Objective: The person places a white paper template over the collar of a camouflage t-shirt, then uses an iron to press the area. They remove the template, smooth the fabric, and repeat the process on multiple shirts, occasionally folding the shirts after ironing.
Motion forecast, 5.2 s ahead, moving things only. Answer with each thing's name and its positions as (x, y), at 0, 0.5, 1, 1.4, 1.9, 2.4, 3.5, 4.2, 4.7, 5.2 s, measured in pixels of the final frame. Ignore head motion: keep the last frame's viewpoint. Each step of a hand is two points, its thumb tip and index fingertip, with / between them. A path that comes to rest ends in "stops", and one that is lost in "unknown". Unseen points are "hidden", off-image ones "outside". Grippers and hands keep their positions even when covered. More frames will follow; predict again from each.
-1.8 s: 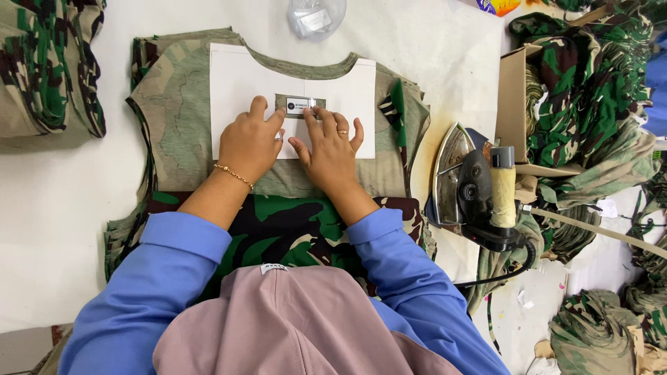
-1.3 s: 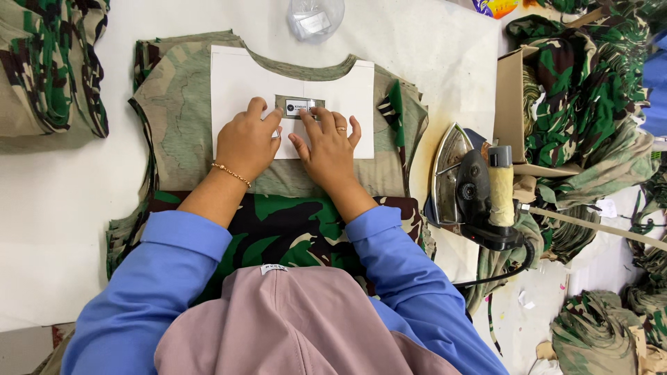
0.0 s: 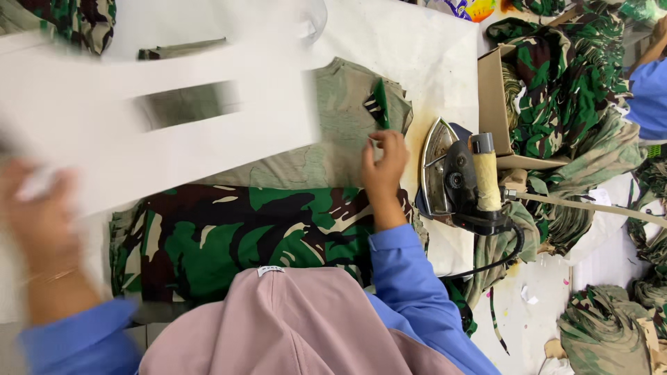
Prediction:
white paper template: (167, 115) (33, 225) stops
steam iron: (461, 181) (457, 175) (455, 178) (455, 178) (455, 178) (455, 176) (356, 129) (464, 176) (468, 172) (468, 172)
small stack of white labels: (36, 184) (149, 175) (248, 166) (274, 148) (273, 147) (150, 147) (127, 224) (180, 137) (247, 270) (248, 256)
camouflage t-shirt panel: (266, 231) (266, 231) (266, 231) (266, 231) (266, 231) (266, 231) (266, 231) (266, 231) (266, 231) (281, 230)
left hand: (79, 192)/(50, 190) (34, 268)/(20, 267) (242, 172)/(249, 162) (271, 154)/(272, 143) (269, 154)/(271, 143) (164, 138)/(167, 132) (139, 208)/(149, 205) (186, 146)/(198, 141) (256, 271)/(263, 259) (258, 261)/(248, 238)
right hand: (372, 143)/(371, 139) (464, 142)/(470, 142) (316, 137)/(320, 129) (302, 141)/(310, 133) (301, 142)/(308, 135) (449, 135)/(482, 125) (340, 85)/(367, 83) (469, 140)/(496, 135) (286, 256)/(290, 254) (304, 245)/(314, 218)

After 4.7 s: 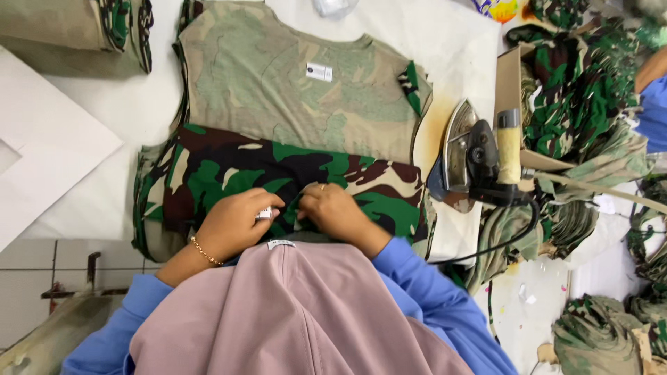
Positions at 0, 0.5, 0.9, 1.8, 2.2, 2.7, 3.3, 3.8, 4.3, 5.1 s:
small stack of white labels: (265, 214) (266, 204) (232, 191) (240, 32) (241, 33) (243, 33) (239, 27) (239, 31) (311, 91) (258, 52)
camouflage t-shirt panel: (295, 185) (297, 188) (305, 196) (303, 105) (301, 102) (300, 99) (305, 101) (304, 100) (309, 95) (308, 86)
left hand: (274, 215)/(280, 206) (275, 211)/(268, 185) (236, 189)/(240, 182) (245, 33)/(237, 31) (257, 42)/(238, 33) (242, 41)/(236, 29) (255, 31)/(233, 30) (246, 34)/(235, 27) (300, 78)/(305, 78) (272, 68)/(285, 35)
right hand: (300, 212)/(305, 210) (319, 200)/(333, 175) (388, 214)/(386, 205) (383, 54)/(387, 58) (348, 70)/(349, 55) (366, 43)/(359, 37) (386, 54)/(388, 47) (390, 59)/(390, 53) (343, 93)/(351, 72) (337, 72)/(338, 54)

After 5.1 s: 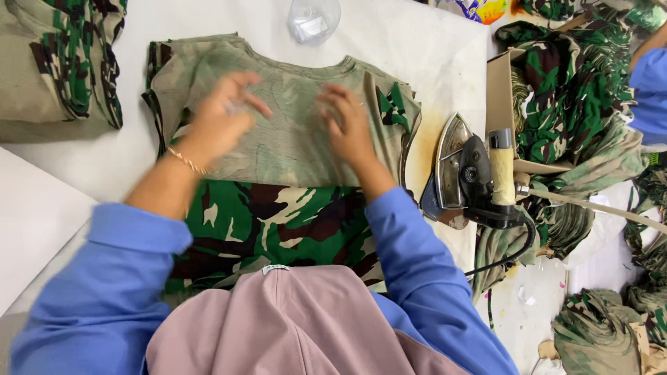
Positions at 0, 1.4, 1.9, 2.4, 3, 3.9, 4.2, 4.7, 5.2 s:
white printed label: hidden (303, 144) (310, 177) (310, 186) (316, 135) (301, 111) stops
small stack of white labels: (233, 107) (272, 147) (269, 181) (270, 184) (261, 159) hidden hidden (252, 115) (120, 234)
left hand: (250, 122)/(261, 86) (298, 147)/(294, 145) (305, 170)/(309, 168) (299, 181)/(302, 183) (269, 141)/(272, 146) (288, 120)/(285, 102) (288, 119)/(286, 101) (275, 114)/(268, 92) (117, 217)/(134, 193)
right hand: (319, 114)/(319, 95) (314, 139)/(313, 128) (317, 168)/(315, 171) (315, 178)/(314, 180) (313, 130)/(316, 122) (311, 121)/(314, 103) (312, 118)/(314, 101) (362, 109)/(372, 93) (478, 152)/(488, 155)

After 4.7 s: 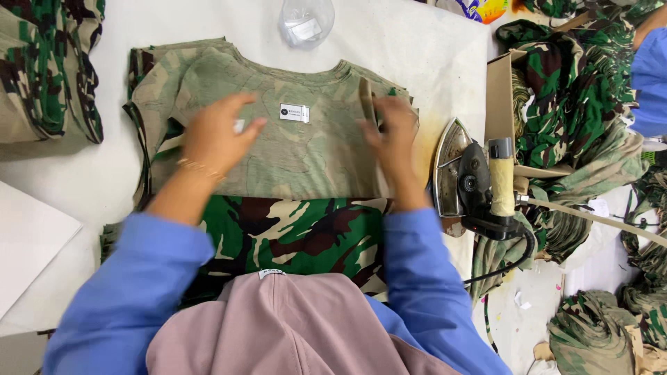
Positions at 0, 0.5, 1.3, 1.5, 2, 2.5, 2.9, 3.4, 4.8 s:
steam iron: (472, 180) (467, 181) (317, 129) (358, 144) (471, 200) stops
small stack of white labels: (239, 126) (97, 260) (192, 293) hidden hidden hidden hidden hidden hidden
camouflage t-shirt panel: (287, 237) (287, 237) (287, 237) (287, 237) (287, 237) (277, 231) (265, 244) (270, 247) (281, 143)
left hand: (264, 125)/(255, 101) (93, 242)/(112, 215) (205, 276)/(218, 252) (263, 263)/(280, 252) (262, 250)/(278, 236) (233, 263)/(246, 247) (133, 303)/(140, 292) (172, 289)/(191, 276) (179, 66)/(170, 65)
right hand: (357, 116)/(367, 99) (479, 161)/(488, 163) (292, 91)/(326, 75) (345, 100)/(374, 94) (482, 166)/(494, 171) (260, 276)/(261, 266) (231, 267)/(228, 270) (320, 275)/(313, 257) (380, 85)/(380, 80)

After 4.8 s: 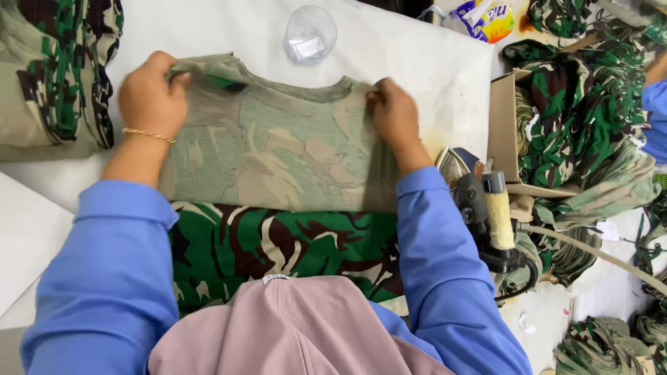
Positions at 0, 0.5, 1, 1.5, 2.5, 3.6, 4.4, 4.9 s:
left hand: (183, 75)/(175, 73) (203, 82)/(196, 77) (276, 106)/(269, 103) (276, 94)/(261, 78) (264, 139)/(280, 119) (259, 144)/(275, 123) (260, 136)/(279, 113) (270, 157)/(281, 150)
right hand: (378, 97)/(379, 93) (357, 106)/(359, 96) (319, 111)/(328, 109) (323, 99)/(331, 93) (369, 112)/(368, 107) (317, 130)/(322, 93) (322, 142)/(332, 112) (312, 159)/(310, 140)

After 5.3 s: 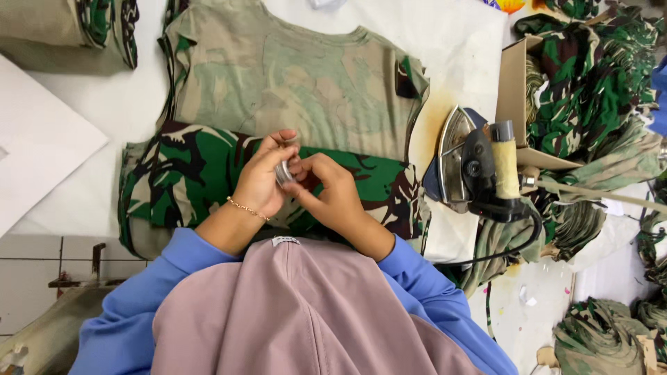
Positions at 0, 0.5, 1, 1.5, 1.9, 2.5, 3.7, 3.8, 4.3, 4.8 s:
steam iron: (475, 167) (475, 167) (475, 167) (475, 167) (475, 167) (475, 167) (471, 163) (458, 158) (326, 68) (395, 115)
white printed label: hidden (306, 193) (310, 173) (309, 58) stops
small stack of white labels: (283, 172) (275, 211) hidden hidden hidden hidden hidden hidden hidden hidden
left hand: (292, 148)/(294, 132) (276, 171)/(295, 178) (298, 172)/(294, 170) (298, 74)/(296, 50) (296, 74)/(296, 51) (295, 75)/(296, 54) (262, 126)/(262, 114) (263, 126)/(263, 114) (259, 129)/(260, 120) (260, 132)/(259, 119)
right hand: (284, 185)/(292, 169) (320, 190)/(321, 186) (321, 168)/(323, 165) (317, 59)/(322, 53) (314, 76)/(319, 57) (317, 73)/(320, 56) (477, 136)/(494, 137) (468, 136)/(488, 137) (305, 20)/(333, 24) (392, 53)/(414, 65)

